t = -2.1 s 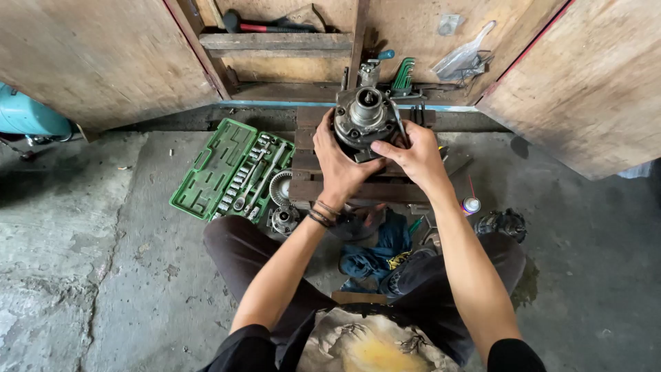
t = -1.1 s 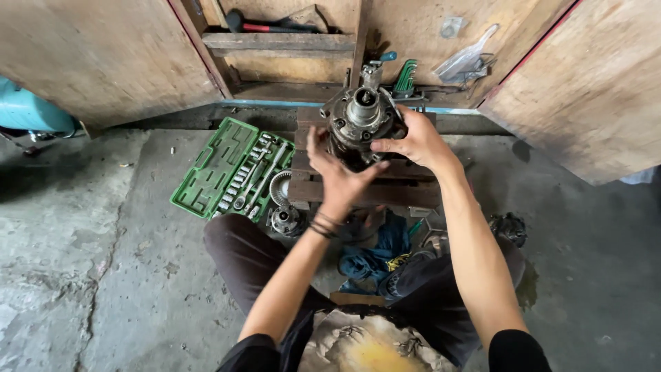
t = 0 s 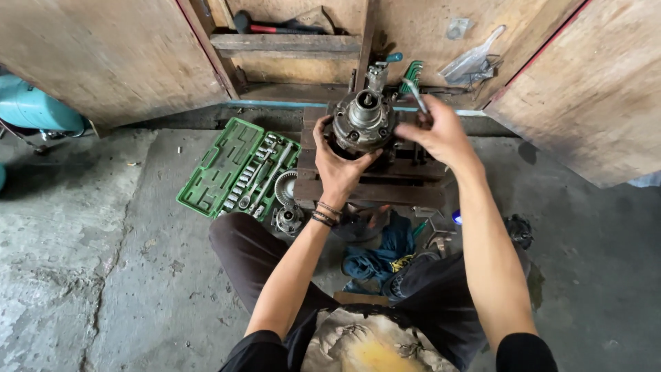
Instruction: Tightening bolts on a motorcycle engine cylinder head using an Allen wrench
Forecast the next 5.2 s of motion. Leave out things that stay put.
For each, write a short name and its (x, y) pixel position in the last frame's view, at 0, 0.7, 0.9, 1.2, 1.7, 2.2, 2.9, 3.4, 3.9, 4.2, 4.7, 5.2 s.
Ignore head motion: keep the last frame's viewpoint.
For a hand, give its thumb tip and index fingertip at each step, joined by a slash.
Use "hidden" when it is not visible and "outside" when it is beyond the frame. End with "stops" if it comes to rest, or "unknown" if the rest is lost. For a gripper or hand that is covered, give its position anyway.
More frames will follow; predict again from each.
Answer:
silver Allen wrench: (418, 98) (407, 126) (407, 129) (401, 129) (405, 134) (403, 134) (394, 156) (403, 136) (404, 135) (401, 136) hidden hidden
left hand: (380, 150)/(329, 116) (380, 153)/(332, 102) (383, 152)/(358, 104) (388, 151)/(366, 92) (388, 160)/(369, 91) (388, 160)/(366, 95) stops
right hand: (395, 127)/(404, 103) (422, 133)/(405, 122) (416, 137)/(400, 128) (413, 141)/(394, 133) (416, 145)/(402, 138) (412, 144)/(396, 137) (402, 168)/(389, 161) (414, 144)/(403, 134) (415, 145)/(399, 126) (414, 145)/(393, 121) (401, 151)/(387, 125) (403, 160)/(394, 130)

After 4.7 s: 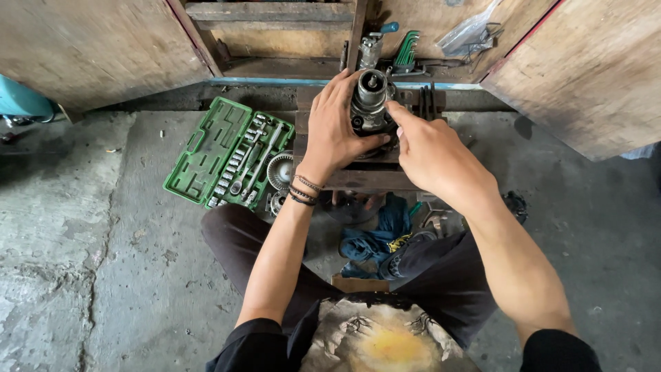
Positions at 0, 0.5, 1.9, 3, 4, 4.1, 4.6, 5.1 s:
left hand: (386, 142)/(365, 74) (381, 139)/(365, 74) (389, 129)/(394, 102) (390, 123)/(385, 117) stops
right hand: (405, 133)/(388, 103) (406, 142)/(396, 108) (407, 160)/(412, 134) (414, 159)/(408, 147) (425, 153)/(406, 135) (425, 155)/(406, 137) (435, 145)/(416, 128) (430, 139)/(413, 123)

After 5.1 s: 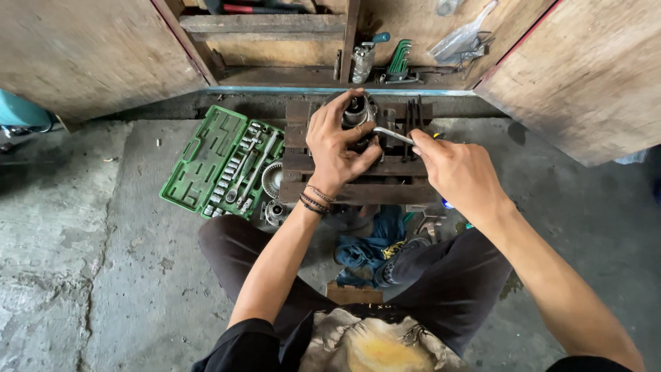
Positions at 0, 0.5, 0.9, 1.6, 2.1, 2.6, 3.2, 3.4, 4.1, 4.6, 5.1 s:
round metal engine part: (358, 118) (359, 118) (360, 118) (364, 119) (364, 122) (366, 122) (367, 123) (371, 124) (369, 113) stops
silver Allen wrench: (399, 136) (399, 131) (401, 130) (399, 129) (399, 129) (401, 126) (398, 122) (394, 123) (385, 105) (385, 103) (383, 90)
left hand: (379, 136)/(375, 130) (381, 134)/(376, 130) (383, 136)/(377, 129) (385, 141)/(381, 132) (384, 142)/(381, 136) (384, 142)/(381, 136) (385, 154)/(384, 130) (387, 153)/(384, 133) (387, 141)/(384, 125) stops
right hand: (422, 147)/(405, 132) (420, 134)/(408, 124) (412, 140)/(420, 137) (412, 119)/(438, 142) (412, 107)/(439, 132) (410, 100)/(435, 125) (407, 91)/(417, 111) (397, 88)/(407, 102) (370, 60)/(388, 75) (377, 62)/(386, 79) (374, 45)/(391, 65)

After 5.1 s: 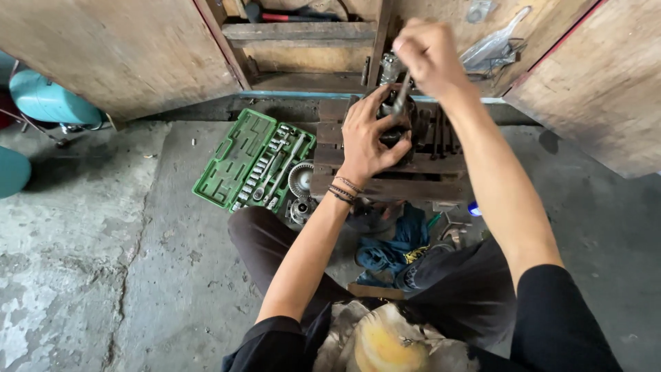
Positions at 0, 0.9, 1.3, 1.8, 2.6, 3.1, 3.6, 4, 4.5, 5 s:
silver Allen wrench: (404, 89) (429, 135) (425, 138) (427, 136) (422, 140) (419, 142) (420, 142) (423, 140) (424, 133) (421, 128)
right hand: (397, 47)/(413, 65) (442, 149)/(445, 142) (438, 152)/(440, 145) (439, 153)/(440, 144) (433, 160)/(437, 149) (427, 158)/(439, 152) (426, 152)/(444, 163) (437, 144)/(452, 153) (435, 130)/(453, 135) (426, 124)/(445, 116)

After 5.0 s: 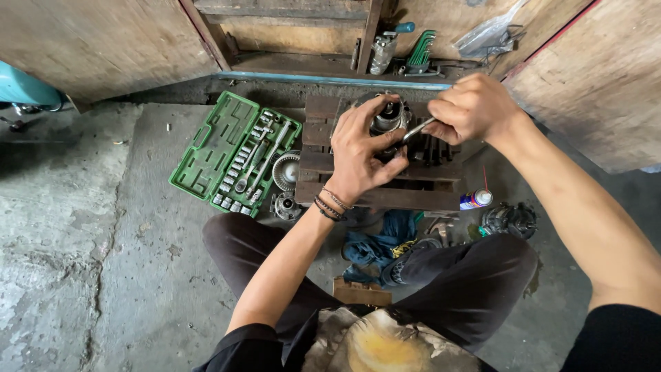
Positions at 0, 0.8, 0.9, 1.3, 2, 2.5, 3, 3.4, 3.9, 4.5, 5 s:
silver Allen wrench: (419, 127) (405, 106) (405, 103) (409, 107) (439, 125) (431, 136) (425, 139) (425, 137) (423, 138) (426, 117) (410, 102)
left hand: (409, 147)/(407, 136) (408, 144)/(407, 123) (409, 142)/(406, 124) (408, 144)/(407, 124) (404, 151)/(405, 132) (410, 145)/(407, 130) (410, 143)/(404, 128) (410, 143)/(403, 131) (411, 146)/(404, 129) (404, 146)/(404, 125) (401, 147)/(401, 122)
right hand: (426, 123)/(445, 114) (403, 100)/(404, 75) (406, 89)/(410, 76) (412, 96)/(408, 82) (460, 136)/(452, 126) (446, 151)/(440, 144) (440, 157)/(432, 146) (439, 154)/(435, 141) (436, 155)/(434, 142) (446, 118)/(433, 108) (420, 84)/(413, 80)

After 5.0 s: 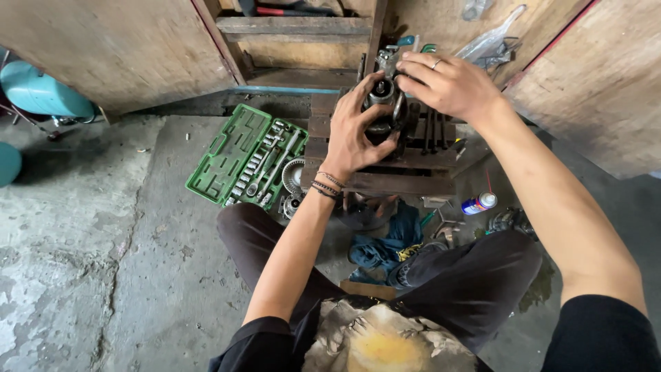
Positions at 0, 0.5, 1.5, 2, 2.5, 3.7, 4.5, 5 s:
silver Allen wrench: (402, 97) (398, 98) (406, 102) (422, 95) (419, 119) (409, 131) (401, 135) (406, 130)
left hand: (393, 137)/(393, 113) (395, 138)/(392, 116) (394, 139)/(393, 120) (395, 139)/(395, 117) (395, 137)/(389, 112) (400, 136)/(390, 116) (400, 137)/(390, 117) (390, 123)/(406, 114)
right hand: (411, 80)/(405, 76) (398, 78)/(399, 76) (414, 79)/(414, 81) (440, 101)/(435, 93) (433, 137)/(426, 126) (420, 155)/(416, 135) (410, 158)/(411, 143) (414, 150)/(415, 140)

